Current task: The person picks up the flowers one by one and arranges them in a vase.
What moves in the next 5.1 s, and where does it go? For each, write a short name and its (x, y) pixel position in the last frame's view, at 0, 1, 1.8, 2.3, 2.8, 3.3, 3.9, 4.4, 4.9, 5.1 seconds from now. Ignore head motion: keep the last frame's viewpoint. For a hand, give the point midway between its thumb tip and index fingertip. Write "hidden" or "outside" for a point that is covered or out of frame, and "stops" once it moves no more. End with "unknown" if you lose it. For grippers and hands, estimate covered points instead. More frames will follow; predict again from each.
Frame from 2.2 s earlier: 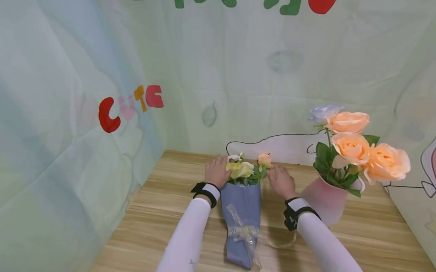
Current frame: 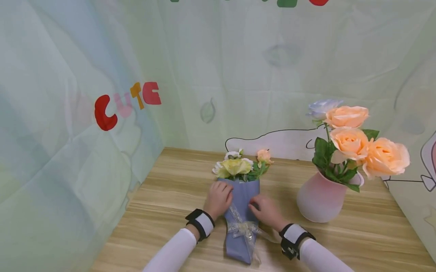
left hand: (223, 188) (229, 218) (229, 225) stops
right hand: (241, 204) (234, 223) (232, 225) (232, 226) (235, 225) (237, 228) (236, 223) (234, 224) stops

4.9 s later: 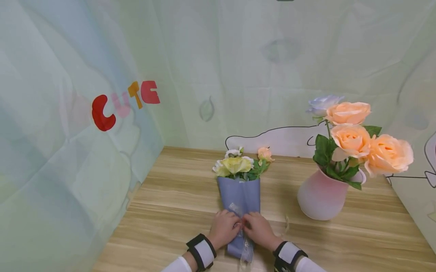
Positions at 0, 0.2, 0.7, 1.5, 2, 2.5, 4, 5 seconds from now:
right hand: (234, 224) (235, 226) (238, 226) (238, 226) (239, 227) (240, 228) (239, 231) (243, 234)

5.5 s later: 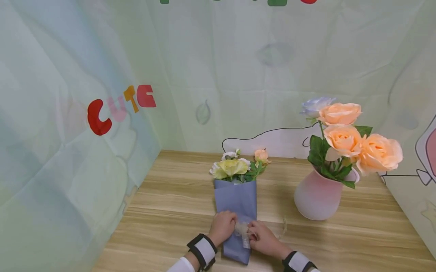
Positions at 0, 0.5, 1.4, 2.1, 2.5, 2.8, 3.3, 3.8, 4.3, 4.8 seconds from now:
sheer cream ribbon: (242, 228) (239, 226) (238, 228) (242, 229) (242, 230) (241, 231) (238, 229) (234, 228) (232, 226) (238, 230)
left hand: (227, 219) (225, 214) (210, 196) (227, 222) (227, 221) (224, 217) (213, 203) (193, 193) (182, 185) (229, 216)
right hand: (245, 239) (245, 239) (244, 239) (240, 235) (238, 231) stops

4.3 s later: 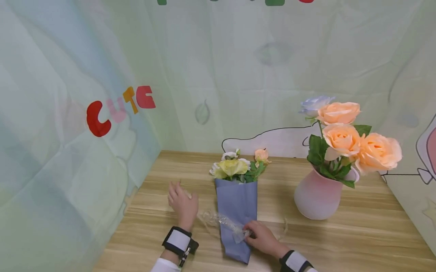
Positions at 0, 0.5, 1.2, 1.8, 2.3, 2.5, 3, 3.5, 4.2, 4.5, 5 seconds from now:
sheer cream ribbon: (232, 226) (238, 230) (242, 231) (255, 224) (263, 231) (264, 236) (264, 237) (254, 230) (246, 243) (253, 245) (261, 239)
left hand: (181, 186) (228, 217) (229, 226) (228, 227) (228, 227) (228, 229) stops
right hand: (236, 234) (235, 232) (239, 233) (257, 224) (271, 223) (276, 225) (284, 227) (242, 224) (239, 248) (248, 250) (258, 244)

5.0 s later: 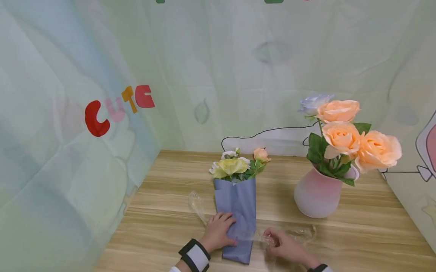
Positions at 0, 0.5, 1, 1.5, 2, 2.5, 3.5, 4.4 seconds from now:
sheer cream ribbon: (262, 237) (274, 232) (279, 236) (279, 236) (306, 243) stops
blue wrapping paper: (237, 214) (237, 214) (237, 214) (237, 214) (237, 214) (238, 216) (241, 217) (252, 221)
right hand: (258, 243) (275, 230) (284, 237) (281, 226) (240, 252) (238, 252) (239, 242) (260, 239)

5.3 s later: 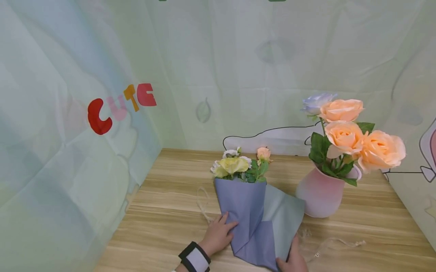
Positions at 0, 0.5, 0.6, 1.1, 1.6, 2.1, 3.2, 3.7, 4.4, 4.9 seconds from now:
blue wrapping paper: (255, 221) (256, 221) (256, 221) (255, 222) (255, 222) (255, 222) (251, 222) (246, 223) stops
right hand: (277, 242) (283, 240) (284, 237) (254, 247) (249, 260) stops

